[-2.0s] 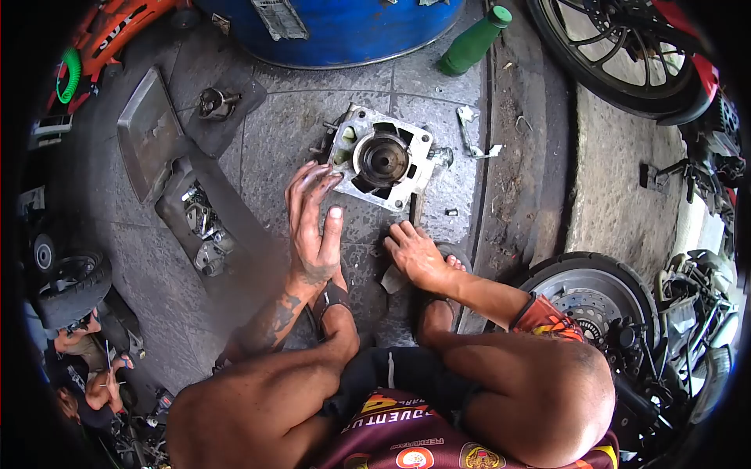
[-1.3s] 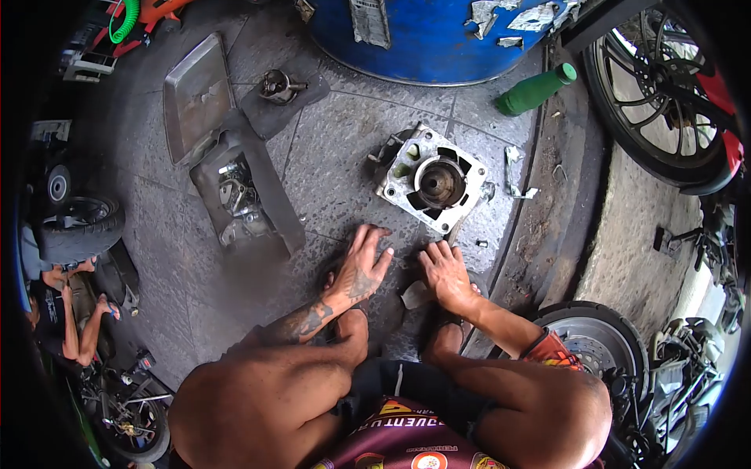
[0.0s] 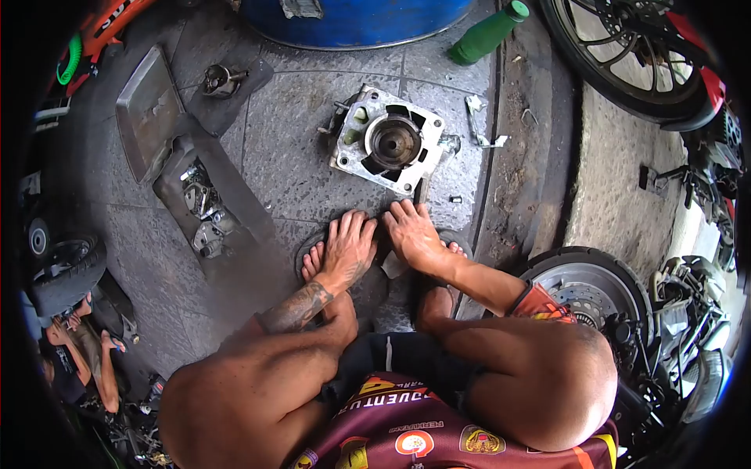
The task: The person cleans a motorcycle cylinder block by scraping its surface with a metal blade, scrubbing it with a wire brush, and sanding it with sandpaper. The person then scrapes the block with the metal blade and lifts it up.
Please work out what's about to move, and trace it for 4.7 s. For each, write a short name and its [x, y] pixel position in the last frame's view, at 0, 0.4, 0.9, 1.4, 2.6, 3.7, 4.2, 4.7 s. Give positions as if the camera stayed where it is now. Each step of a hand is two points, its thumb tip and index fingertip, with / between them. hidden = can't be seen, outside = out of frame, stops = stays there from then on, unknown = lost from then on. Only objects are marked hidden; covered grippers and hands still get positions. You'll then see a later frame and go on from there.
small metal scraper blade: hidden [382, 231] [408, 216] [439, 117] [433, 123] [427, 127] [427, 136] [438, 139]
left hand: [373, 242]/[372, 224] [374, 237]/[370, 226] [395, 226]/[381, 216] [411, 172]/[377, 109] [422, 163]/[382, 89] [420, 160]/[379, 86] [423, 163]/[380, 88] [424, 165]/[385, 89]
right hand: [393, 229]/[391, 220] [395, 234]/[399, 223] [413, 231]/[422, 223] [448, 123]/[461, 118] [444, 130]/[452, 125] [439, 131]/[448, 127] [438, 141]/[447, 138] [446, 147]/[453, 140]

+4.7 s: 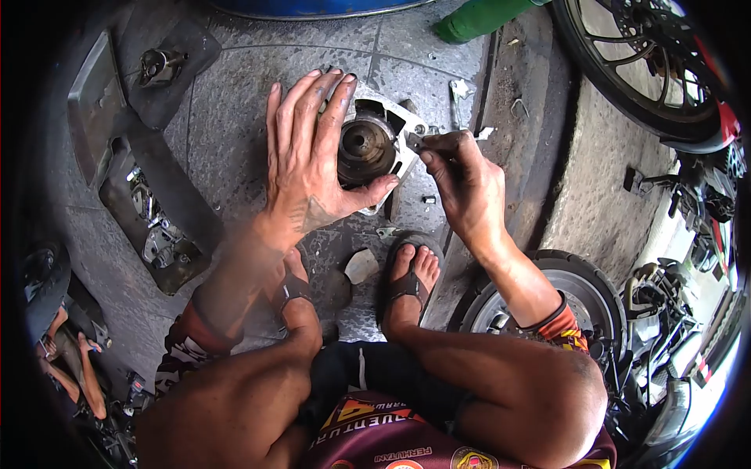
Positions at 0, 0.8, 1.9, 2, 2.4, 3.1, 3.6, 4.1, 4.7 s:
silver motorcycle cylinder block: [365, 148] hidden [367, 147] [367, 145] [367, 145] [369, 147] [360, 147] [350, 147] [307, 169]
small metal scraper blade: [414, 142] [411, 103] [417, 120] [405, 132] [405, 135] [403, 160] [492, 151] [457, 158] [389, 166]
right hand: [424, 154]/[434, 145] [427, 112]/[438, 105] [427, 133]/[437, 132] [420, 146]/[430, 143] [419, 150]/[429, 146] [419, 174]/[429, 170] [491, 154]/[485, 156] [456, 160]/[445, 164] [399, 177]/[396, 179]

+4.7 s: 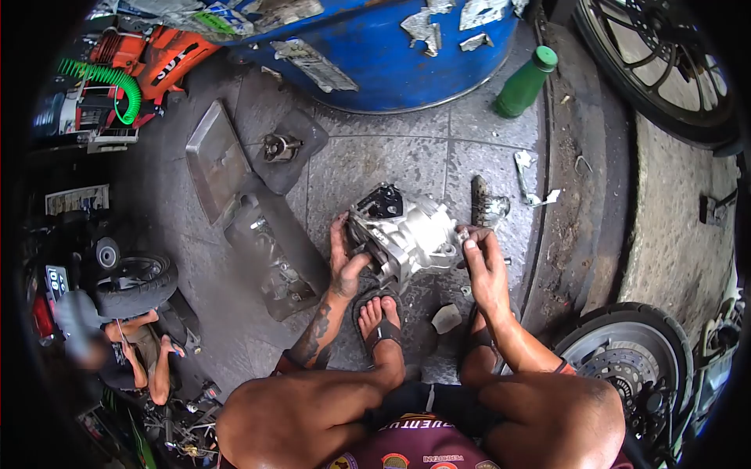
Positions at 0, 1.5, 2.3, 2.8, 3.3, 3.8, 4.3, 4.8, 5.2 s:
silver motorcycle cylinder block: [401, 236] [413, 214] [407, 218] [406, 218] [406, 221] [408, 218] [408, 217] [403, 211] [402, 208]
small metal scraper blade: [462, 233] [484, 206] [463, 202] [440, 237] [436, 246] [435, 247] [432, 259] [455, 232] [449, 230]
left hand: [368, 255]/[349, 210] [395, 210]/[369, 172] [354, 197]/[362, 183] [371, 198]/[359, 183] [369, 199]/[357, 185] [368, 196]/[357, 182] [370, 195]/[358, 183] [359, 204]/[348, 193] [359, 202]/[348, 193]
right hand: [469, 242]/[469, 244] [490, 209]/[486, 215] [465, 204]/[467, 211] [447, 242]/[464, 241] [442, 251]/[457, 245] [443, 251]/[457, 248] [439, 262]/[457, 263] [455, 243]/[466, 245] [452, 240]/[465, 244]

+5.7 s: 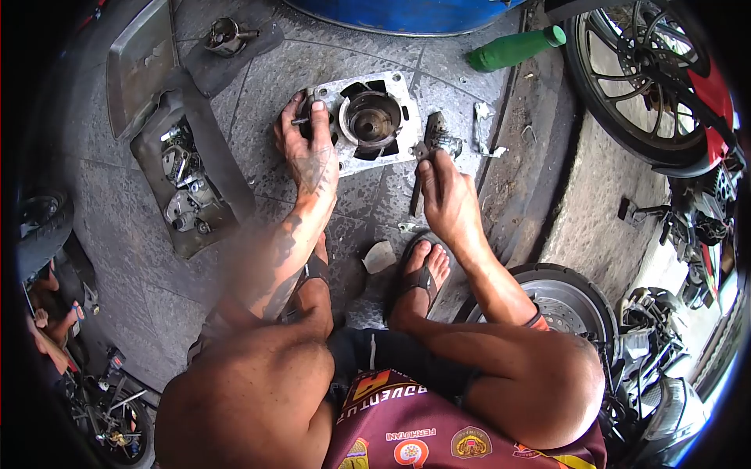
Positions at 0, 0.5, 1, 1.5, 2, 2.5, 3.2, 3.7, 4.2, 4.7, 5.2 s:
right hand: [424, 163]/[432, 170] [415, 165]/[422, 173] [426, 152]/[435, 159] [425, 150]/[434, 155] [424, 154]/[432, 160] [426, 153]/[432, 162] [411, 160]/[416, 170] [417, 154]/[420, 169] [416, 156]/[421, 170] [422, 159]/[429, 171] [423, 161]/[428, 172]

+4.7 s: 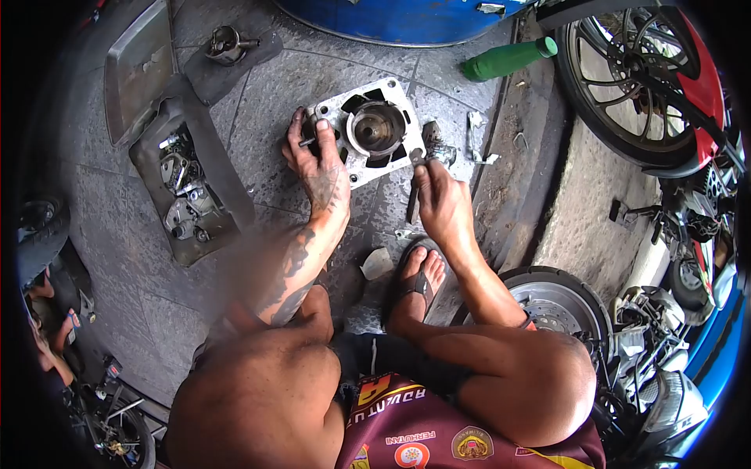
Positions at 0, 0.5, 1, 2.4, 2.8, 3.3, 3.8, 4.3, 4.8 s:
silver motorcycle cylinder block: [371, 130] [372, 132] [372, 132] [366, 140] [379, 164] [365, 161] stops
small metal scraper blade: [417, 157] [418, 158] [410, 162] [423, 110] [493, 131] [432, 131] [433, 132] [437, 119] [437, 118]
dirty metal piston with pin: [225, 45] [225, 45] [225, 45] [225, 45] [225, 45] [225, 45] [225, 45] [226, 43] [160, 35]
right hand: [419, 168]/[426, 180] [420, 171]/[425, 181] [414, 171]/[414, 186] [426, 113]/[421, 126] [489, 136]/[468, 149] [432, 142]/[424, 154] [438, 141]/[426, 145] [435, 128]/[423, 117] [440, 123]/[424, 119]

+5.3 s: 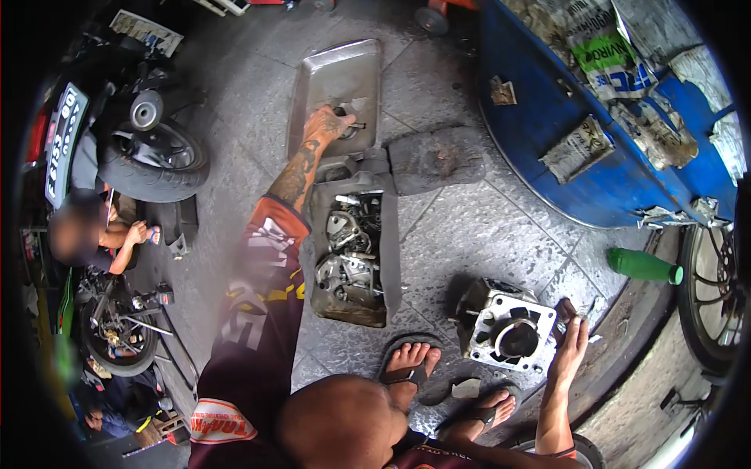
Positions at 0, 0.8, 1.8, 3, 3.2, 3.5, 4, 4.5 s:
silver motorcycle cylinder block: [508, 329] [508, 329] [508, 329] [508, 314] [512, 247] [507, 234] [503, 245] [508, 321]
small metal scraper blade: [567, 320] [554, 340] [563, 336] hidden hidden hidden hidden hidden
dark flat wooden block: [435, 159] [465, 173] [510, 265] [510, 265] [510, 265] [510, 265] hidden hidden
left hand: [355, 119]/[332, 115] [445, 192]/[472, 137] [479, 326]/[456, 298] [482, 300]/[469, 259] [481, 219]/[452, 200] [477, 207]/[465, 190] [456, 199]/[466, 193] [473, 280]/[478, 260]
right hand: [580, 318]/[569, 305] [546, 345]/[562, 334] [542, 347]/[560, 339] [539, 323]/[560, 316] [547, 256]/[562, 254] [535, 233]/[556, 228] [532, 261]/[559, 241] [532, 331]/[551, 337]

